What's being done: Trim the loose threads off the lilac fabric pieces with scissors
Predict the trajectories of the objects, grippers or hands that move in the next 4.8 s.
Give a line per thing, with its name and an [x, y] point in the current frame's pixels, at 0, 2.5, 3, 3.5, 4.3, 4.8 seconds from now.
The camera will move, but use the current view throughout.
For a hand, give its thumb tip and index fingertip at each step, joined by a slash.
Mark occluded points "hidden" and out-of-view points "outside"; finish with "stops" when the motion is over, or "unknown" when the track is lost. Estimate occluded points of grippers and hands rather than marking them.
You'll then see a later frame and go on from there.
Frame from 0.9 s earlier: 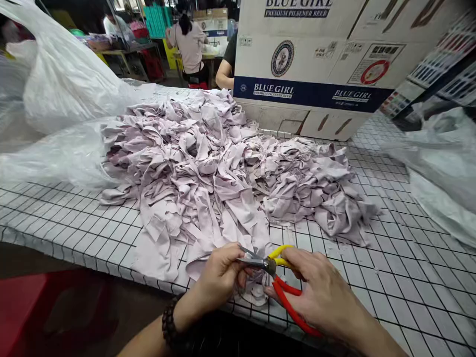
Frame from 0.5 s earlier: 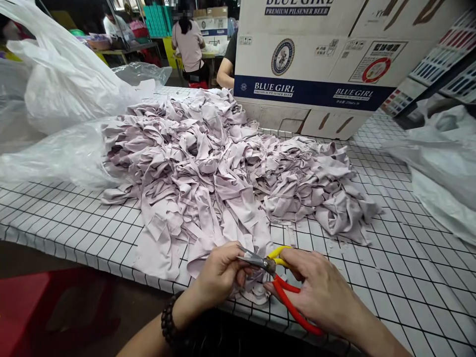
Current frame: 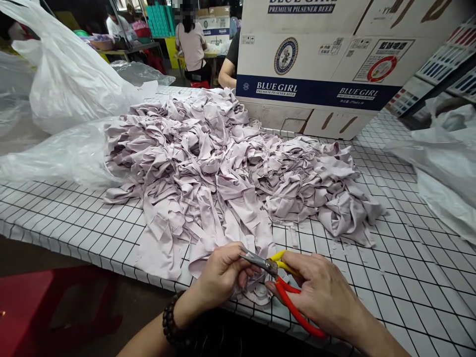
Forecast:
red and yellow scissors: [283, 278] hidden hidden hidden [373, 284] [373, 284]
lilac fabric piece: [254, 283] [227, 238] hidden hidden hidden hidden
lilac fabric piece: hidden hidden hidden [210, 102] [262, 271] [262, 270]
left hand: [254, 255]/[259, 274] [216, 229]/[228, 202] unknown

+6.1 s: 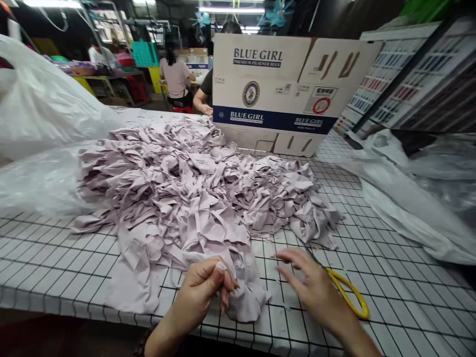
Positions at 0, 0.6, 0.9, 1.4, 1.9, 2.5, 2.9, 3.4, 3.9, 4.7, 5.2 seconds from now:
red and yellow scissors: [338, 282] [339, 306] [288, 295] [267, 291] [268, 292] [268, 293] [269, 294] [318, 275] hidden hidden [315, 285]
lilac fabric piece: [242, 286] [245, 286] [241, 289] [236, 288] [237, 288] [236, 288] [236, 289] [235, 284] [223, 268] [204, 253] [213, 257]
left hand: [229, 266]/[233, 291] [246, 265]/[253, 277] [243, 265]/[250, 286] [237, 272]/[238, 295] [239, 269]/[244, 290] [238, 270]/[246, 291] [237, 274]/[245, 294] [235, 269]/[244, 292] [223, 289]/[239, 312] [224, 267]/[268, 291] [234, 256]/[248, 254]
right hand: [281, 268]/[277, 264] [336, 320]/[341, 313] [275, 313]/[287, 291] [258, 298]/[274, 286] [257, 292]/[277, 290] [255, 294]/[278, 294] [260, 292]/[279, 294] [314, 276]/[331, 284] [210, 219]/[193, 219] [252, 224]/[241, 215] [256, 294]/[245, 275]

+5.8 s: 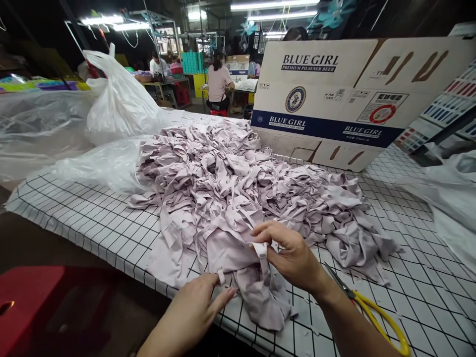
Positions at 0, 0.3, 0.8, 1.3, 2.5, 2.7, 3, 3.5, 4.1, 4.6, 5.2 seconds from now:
red and yellow scissors: [364, 307] [364, 307] [364, 307] [364, 307] [309, 295] [304, 295] [304, 297] [304, 298] [303, 298] [307, 299] [371, 308]
lilac fabric piece: [245, 266] [250, 266] [248, 264] [253, 264] [260, 267] stops
left hand: [236, 282]/[232, 290] [256, 272]/[252, 268] [251, 278]/[262, 290] [244, 251]/[251, 273] [272, 269]/[270, 296] [270, 272]/[264, 297] [267, 274]/[263, 297] [271, 275]/[283, 295] [271, 275]/[279, 295] [271, 274]/[278, 298] [230, 257]/[245, 246]
right hand: [263, 244]/[254, 248] [257, 249]/[250, 251] [260, 259]/[254, 258] [261, 259]/[250, 256] [294, 306]/[311, 288] [290, 303]/[308, 288] [295, 296]/[310, 290] [291, 295]/[317, 299] [288, 298]/[319, 301] [297, 293]/[329, 299] [282, 282]/[286, 262]

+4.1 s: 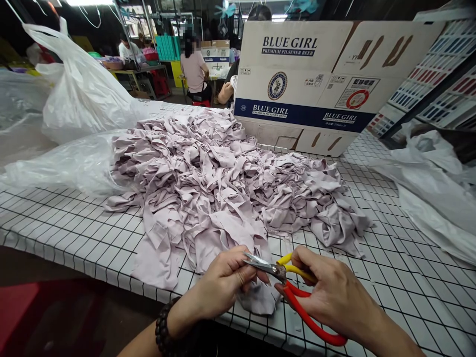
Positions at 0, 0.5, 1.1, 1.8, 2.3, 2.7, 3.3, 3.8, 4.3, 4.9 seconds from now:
red and yellow scissors: [291, 283] [295, 283] [354, 285] stops
lilac fabric piece: [247, 260] [247, 259] [246, 258] [225, 261] [193, 29] hidden hidden hidden hidden hidden
lilac fabric piece: hidden hidden hidden hidden hidden [213, 154] [248, 258] [248, 261] [257, 246] [253, 245]
left hand: [260, 266]/[268, 284] [260, 265]/[268, 287] [220, 252]/[233, 240] [210, 257]/[220, 258] [162, 237]/[169, 229] [194, 235]/[209, 236] [228, 248]/[229, 252] [215, 252]/[215, 254] [227, 254]/[223, 264] [207, 215]/[222, 212]
right hand: [278, 284]/[306, 283] [285, 278]/[315, 280] [272, 269]/[275, 249] [216, 296]/[202, 264] [190, 48]/[194, 66] [214, 146]/[218, 156] [278, 288]/[270, 281] [274, 267]/[272, 265] [302, 218]/[307, 226] [282, 205]/[288, 209]

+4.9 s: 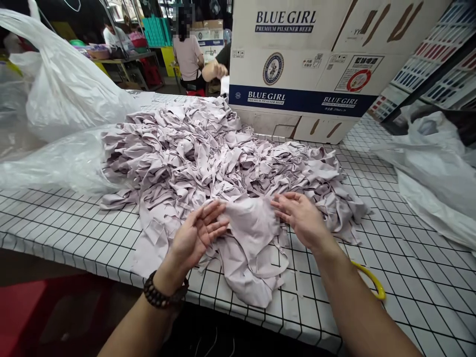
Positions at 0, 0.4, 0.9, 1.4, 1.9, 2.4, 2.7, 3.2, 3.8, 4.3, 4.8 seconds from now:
red and yellow scissors: [364, 277] [364, 277] [364, 277] [364, 277] [364, 277] [347, 273] [352, 280] [297, 273] stops
left hand: [202, 210]/[217, 206] [227, 245]/[233, 259] [266, 259]/[273, 270] [262, 258]/[263, 273] [256, 244]/[257, 263] [272, 247]/[269, 262] [268, 246]/[271, 257] [264, 250]/[264, 268] [264, 255]/[265, 271] [266, 256]/[274, 269] [270, 254]/[274, 270]
right hand: [278, 197]/[285, 200] [253, 268]/[258, 271] [267, 274]/[260, 280] [262, 248]/[249, 243] [264, 250]/[254, 254] [353, 287]/[356, 280] [352, 296]/[364, 295] [284, 288]/[299, 265] [285, 278]/[300, 269] [285, 277]/[307, 280] [288, 275]/[306, 278]

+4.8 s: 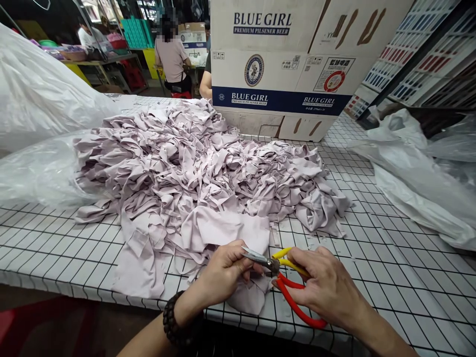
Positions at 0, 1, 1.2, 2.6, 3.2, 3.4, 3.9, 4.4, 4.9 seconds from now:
red and yellow scissors: [284, 276] [331, 268] [331, 268] [331, 268] [331, 268] [331, 268] [331, 266] [309, 269] [277, 272]
lilac fabric piece: [238, 243] [233, 249] [231, 246] [238, 250] [237, 254] [236, 253] [242, 252] [239, 251] [236, 249]
left hand: [258, 257]/[264, 273] [192, 257]/[193, 253] [202, 250]/[194, 250] [236, 231]/[240, 249] [227, 249]/[235, 263] [231, 249]/[234, 271] [245, 248]/[246, 263] [248, 248]/[253, 259] [248, 253]/[248, 273]
right hand: [279, 275]/[296, 277] [260, 257]/[267, 260] [213, 249]/[212, 252] [231, 231]/[223, 223] [226, 242]/[220, 226] [221, 252]/[215, 249] [338, 277]/[343, 271] unknown

